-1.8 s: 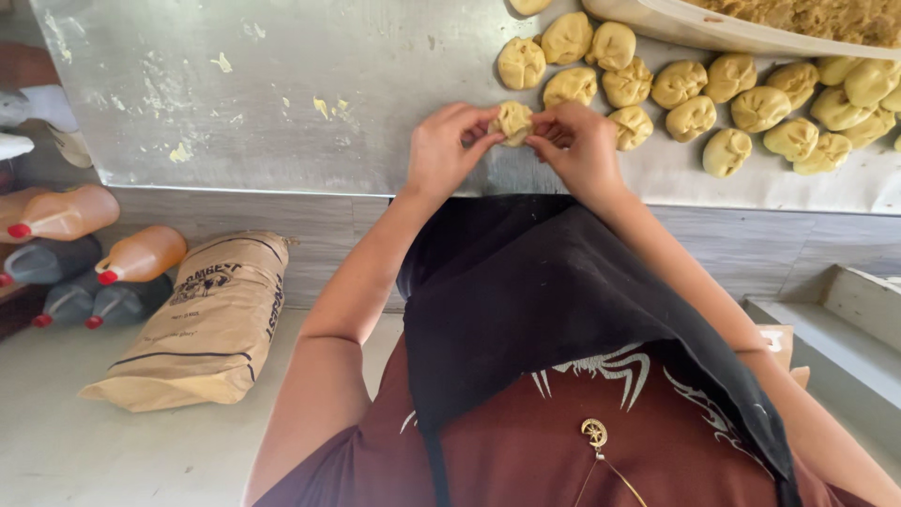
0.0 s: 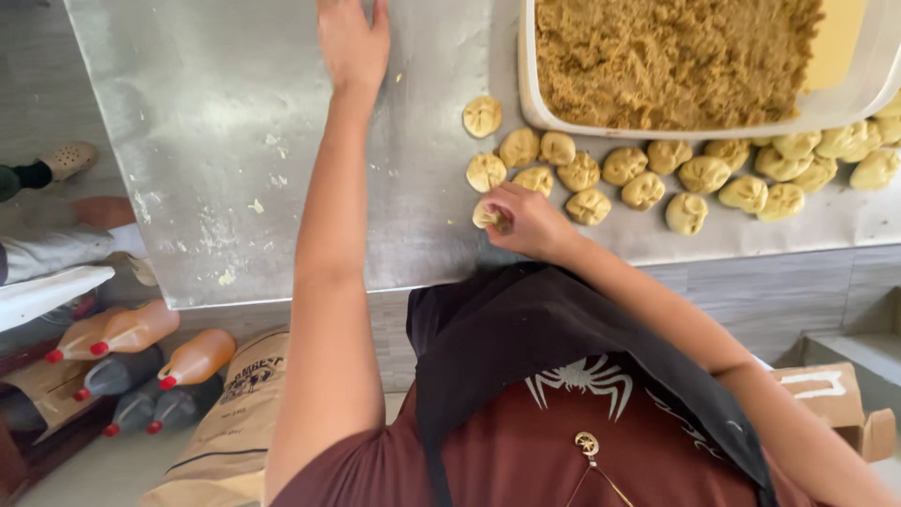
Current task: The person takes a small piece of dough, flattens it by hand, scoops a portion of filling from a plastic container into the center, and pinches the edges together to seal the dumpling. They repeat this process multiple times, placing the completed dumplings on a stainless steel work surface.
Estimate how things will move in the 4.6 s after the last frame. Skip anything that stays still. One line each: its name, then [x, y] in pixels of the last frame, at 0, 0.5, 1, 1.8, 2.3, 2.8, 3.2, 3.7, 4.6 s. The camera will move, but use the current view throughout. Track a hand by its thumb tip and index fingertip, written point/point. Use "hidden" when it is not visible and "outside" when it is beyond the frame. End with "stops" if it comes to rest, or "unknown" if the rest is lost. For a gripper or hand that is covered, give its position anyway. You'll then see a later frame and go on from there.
pale yellow dough dumpling: [487, 215] [604, 156] [497, 148] hidden hidden hidden hidden hidden hidden
pale yellow dough dumpling: hidden hidden hidden [569, 163] [568, 83] [566, 18] outside outside outside
right hand: [491, 228]/[490, 209] [596, 191]/[612, 172] [490, 196]/[480, 162] [613, 164]/[620, 148] [637, 38]/[583, 5] [656, 43]/[632, 31] outside outside outside

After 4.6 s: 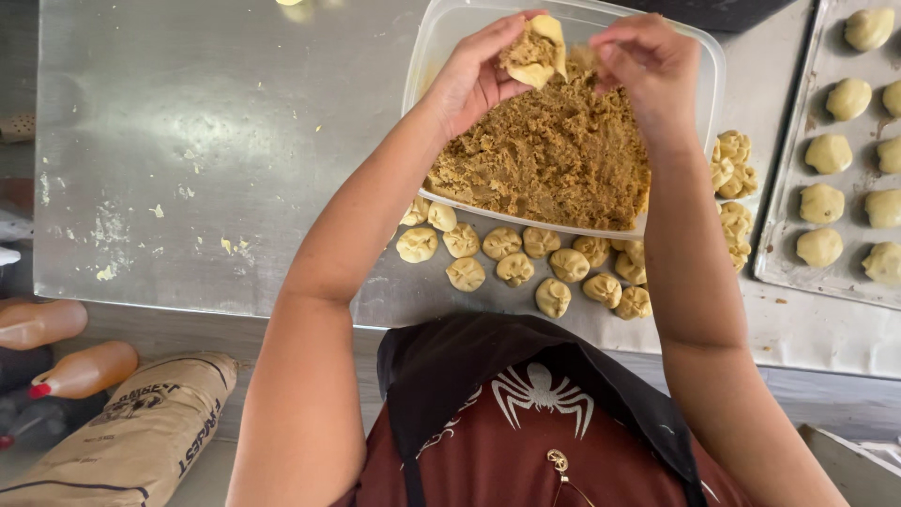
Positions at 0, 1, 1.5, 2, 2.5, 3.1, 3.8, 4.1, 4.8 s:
pale yellow dough dumpling: [535, 51] [540, 81] [561, 120] [593, 117] [605, 138] [327, 247] [341, 240] [341, 247] [372, 232]
left hand: [522, 30]/[539, 11] [523, 89]/[533, 34] [553, 107]/[561, 77] [576, 107]/[577, 99] [588, 146]/[608, 95] [369, 239]/[360, 234] [371, 245]/[370, 220] [371, 255]/[367, 230] [357, 110]/[352, 100]
right hand: [600, 48]/[598, 38] [555, 120]/[551, 51] [573, 119]/[592, 93] [600, 126]/[595, 117] [623, 132]/[629, 111] [382, 227]/[372, 215] [387, 242]/[378, 238] [402, 246]/[390, 225] [445, 256]/[433, 241]

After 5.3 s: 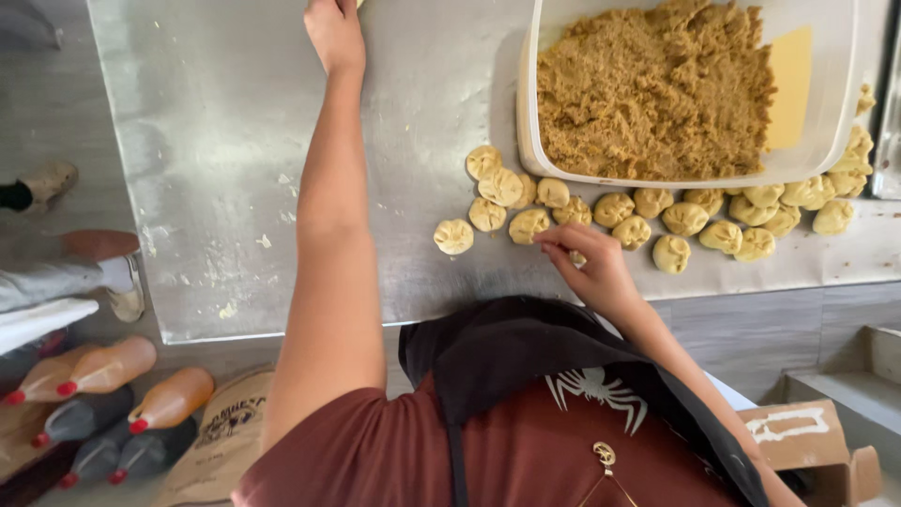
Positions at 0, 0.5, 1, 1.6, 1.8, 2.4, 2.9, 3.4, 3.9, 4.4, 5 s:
pale yellow dough dumpling: [355, 4] [514, 194] [529, 158] [553, 60] [552, 75] [552, 59] [560, 65] [554, 85] [529, 58] [508, 63] [516, 65]
left hand: outside [507, 190]/[501, 173] [509, 148]/[496, 134] [556, 53]/[541, 49] [552, 56]/[541, 55] [540, 41]/[534, 39] [546, 49]/[556, 33] [534, 59]/[550, 39] [517, 58]/[510, 29] [494, 58]/[492, 37] [507, 63]/[505, 34]
right hand: [548, 246]/[539, 236] [504, 204]/[519, 176] [568, 182]/[568, 162] [634, 85]/[628, 58] [644, 76]/[646, 66] [647, 141]/[638, 102] [651, 126]/[639, 123] [567, 77]/[555, 59] [559, 93]/[554, 81] [540, 176]/[529, 135] [575, 140]/[564, 117]

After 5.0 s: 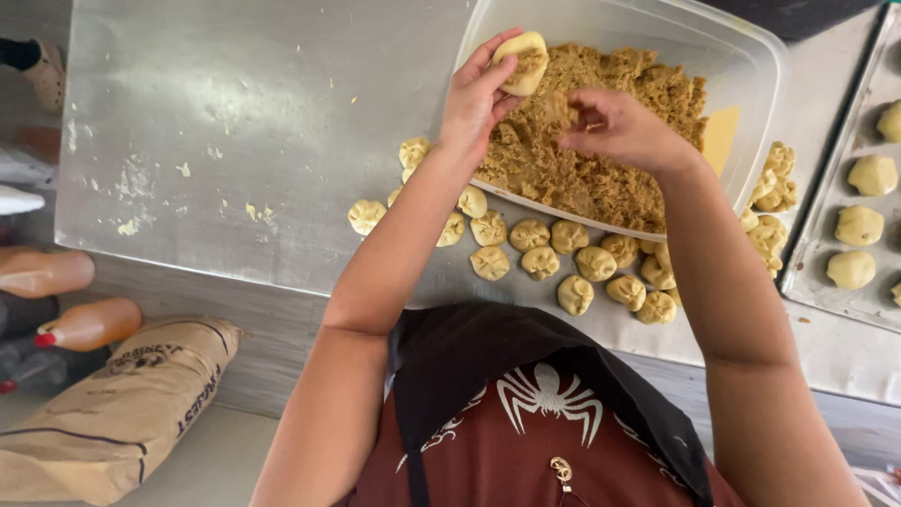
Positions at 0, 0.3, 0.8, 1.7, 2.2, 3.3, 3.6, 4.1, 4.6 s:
pale yellow dough dumpling: [521, 63] [544, 97] [549, 96] [548, 109] [570, 122] [415, 170] [427, 167] [430, 158] [429, 153]
left hand: [513, 58]/[516, 33] [539, 74]/[548, 66] [549, 89]/[557, 73] [547, 109]/[561, 88] [565, 151]/[573, 79] [422, 183]/[413, 155] [428, 172]/[423, 158] [430, 165]/[416, 138] [442, 153]/[431, 138]
right hand: [562, 142]/[556, 120] [565, 108]/[558, 86] [566, 91]/[569, 86] [560, 107]/[562, 95] [578, 148]/[587, 85] [426, 182]/[415, 168] [437, 173]/[434, 167] [473, 161]/[468, 153] [490, 195]/[483, 190]

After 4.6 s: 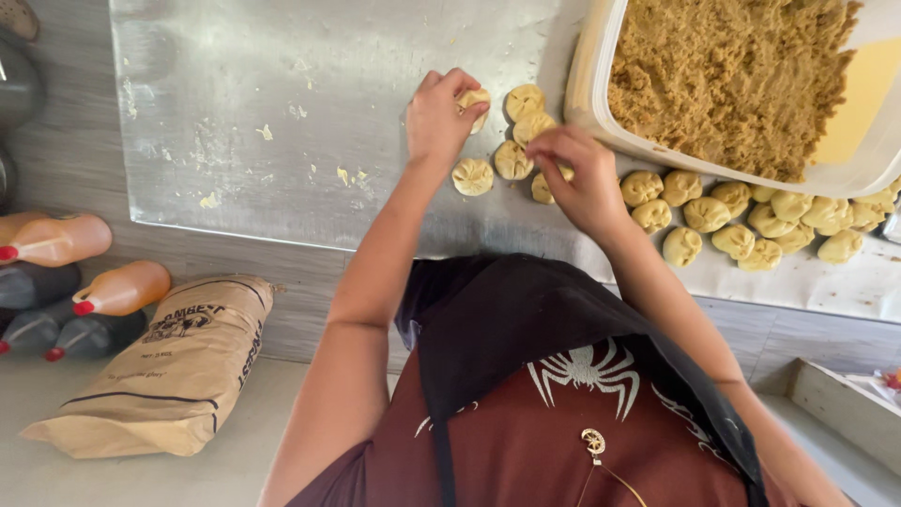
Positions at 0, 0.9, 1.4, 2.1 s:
pale yellow dough dumpling: [473, 108] [492, 109] stops
pale yellow dough piece: hidden hidden [642, 173] [693, 41]
right hand: [541, 157]/[534, 152] [621, 157]/[613, 148] [646, 184]/[658, 151] outside

